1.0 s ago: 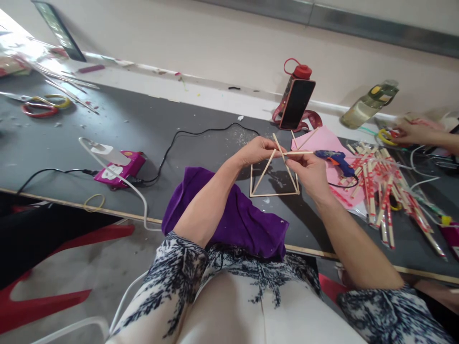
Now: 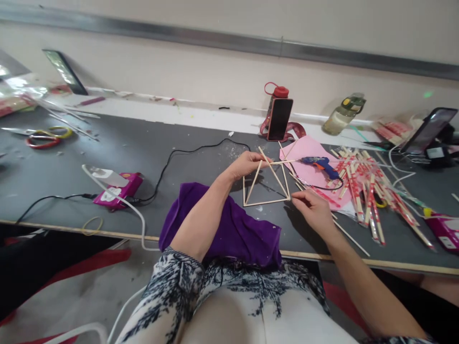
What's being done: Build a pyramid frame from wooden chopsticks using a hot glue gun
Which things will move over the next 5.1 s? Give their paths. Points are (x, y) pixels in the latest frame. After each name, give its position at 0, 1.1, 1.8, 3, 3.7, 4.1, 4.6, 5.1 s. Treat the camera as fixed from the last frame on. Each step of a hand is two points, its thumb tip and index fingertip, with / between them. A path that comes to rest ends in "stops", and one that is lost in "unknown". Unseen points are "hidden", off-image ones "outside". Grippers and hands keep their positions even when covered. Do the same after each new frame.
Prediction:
right hand: (295, 201)/(292, 198) (294, 196)/(290, 193) (290, 190)/(286, 187) (253, 206)/(254, 207) (247, 204)/(247, 207) (246, 202)/(247, 205) (246, 205)/(245, 206) (265, 204)/(261, 202)

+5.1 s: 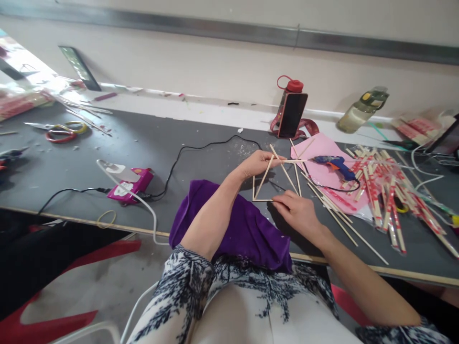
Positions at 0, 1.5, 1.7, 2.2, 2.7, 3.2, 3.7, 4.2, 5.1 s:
right hand: (275, 203)/(271, 201) (269, 176)/(266, 170) (270, 178)/(268, 169) (299, 203)/(298, 185) (286, 200)/(283, 182) (272, 183)/(269, 167) (308, 213)/(305, 194) (305, 213)/(302, 197) (303, 215)/(299, 203)

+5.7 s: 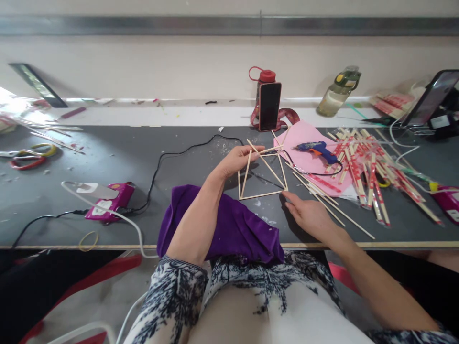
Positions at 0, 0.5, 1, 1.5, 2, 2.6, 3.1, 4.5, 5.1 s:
left hand: (262, 156)/(265, 151) (262, 156)/(266, 150) (265, 158)/(270, 155) (265, 158)/(271, 156) (265, 158)/(269, 158) (264, 159)/(268, 161) (262, 161)/(269, 153) (265, 160)/(265, 155) (264, 158)/(265, 155)
right hand: (288, 204)/(284, 193) (291, 200)/(286, 190) (283, 179)/(278, 174) (268, 162)/(269, 155) (269, 156)/(266, 153) (265, 160)/(263, 154) stops

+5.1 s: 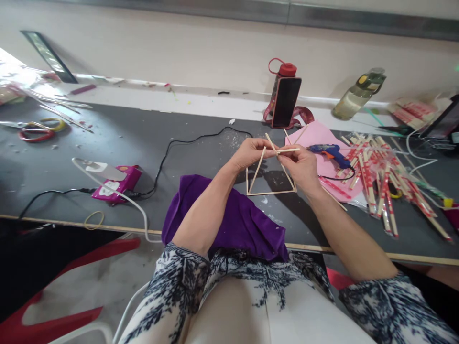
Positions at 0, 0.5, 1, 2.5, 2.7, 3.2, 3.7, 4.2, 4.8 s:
clear red-printed chopstick wrapper: (336, 188) (336, 188) hidden (307, 213) (311, 212) (311, 210) (325, 214) stops
left hand: (278, 154)/(278, 151) (279, 154)/(278, 153) (278, 153)/(278, 152) (278, 152)/(279, 151) (277, 152)/(279, 149) (261, 161)/(269, 144) (243, 111)/(237, 118) (341, 191)/(319, 209) (322, 200)/(307, 212)
right hand: (279, 157)/(280, 152) (279, 157)/(279, 153) (316, 164)/(316, 159) (328, 227)/(321, 227) (329, 222)/(322, 220) (328, 213)/(323, 211) (340, 214)/(337, 216) (373, 208)/(369, 207) (350, 205)/(344, 201)

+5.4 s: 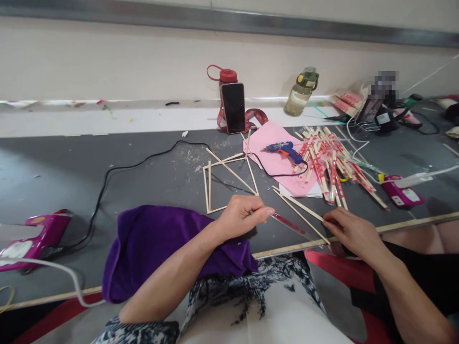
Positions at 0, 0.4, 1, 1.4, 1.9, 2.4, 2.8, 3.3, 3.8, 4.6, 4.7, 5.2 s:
bunch of bare wooden chopsticks: (301, 209) (295, 207) (287, 202) (305, 221) (263, 225) (265, 212) (264, 212) (255, 198) (254, 191) (262, 198) (260, 197) (255, 202)
left hand: (273, 212)/(263, 224) (273, 212)/(262, 223) (279, 222)/(262, 229) (279, 219)/(284, 212) (267, 203)/(272, 204) (258, 189)/(260, 192) (263, 192)/(266, 194) (246, 181)/(252, 180) (248, 180)/(252, 177) (256, 186)/(258, 184) (257, 188)/(259, 185) (255, 192)/(259, 189)
right hand: (326, 223)/(326, 222) (308, 214)/(304, 205) (302, 211)/(298, 207) (308, 219)/(304, 212) (277, 220)/(272, 217) (283, 221)/(280, 226) (276, 214)/(271, 216) (295, 200)/(280, 195) (299, 193)/(282, 182) (312, 188)/(289, 178) (304, 189)/(283, 182) (295, 219)/(289, 214)

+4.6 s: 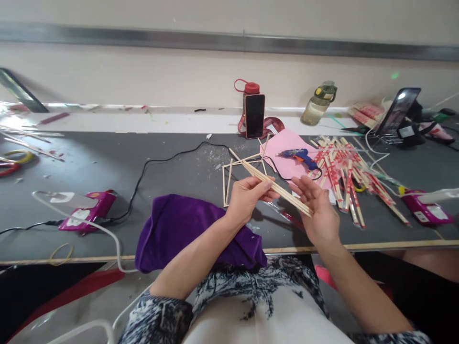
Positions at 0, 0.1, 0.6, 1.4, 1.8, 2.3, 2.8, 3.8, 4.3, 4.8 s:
bunch of bare wooden chopsticks: (278, 188) (276, 187) (275, 191) (302, 206) (265, 196) (250, 184) stops
left hand: (272, 180)/(274, 180) (273, 182)/(275, 182) (271, 185)/(274, 184) (221, 171)/(226, 167) (217, 163)/(221, 161) (219, 170)/(223, 165) (221, 168)/(225, 163) (222, 163)/(224, 163) (222, 165)/(226, 163) (223, 170)/(227, 164)
right hand: (325, 188)/(302, 178) (316, 188)/(296, 182) (306, 218)/(300, 213) (322, 228)/(321, 234) (289, 212)/(294, 224) (273, 197)/(276, 204) (270, 195)/(272, 203) (272, 193)/(272, 197) (270, 195)/(272, 198) (270, 196)/(272, 199)

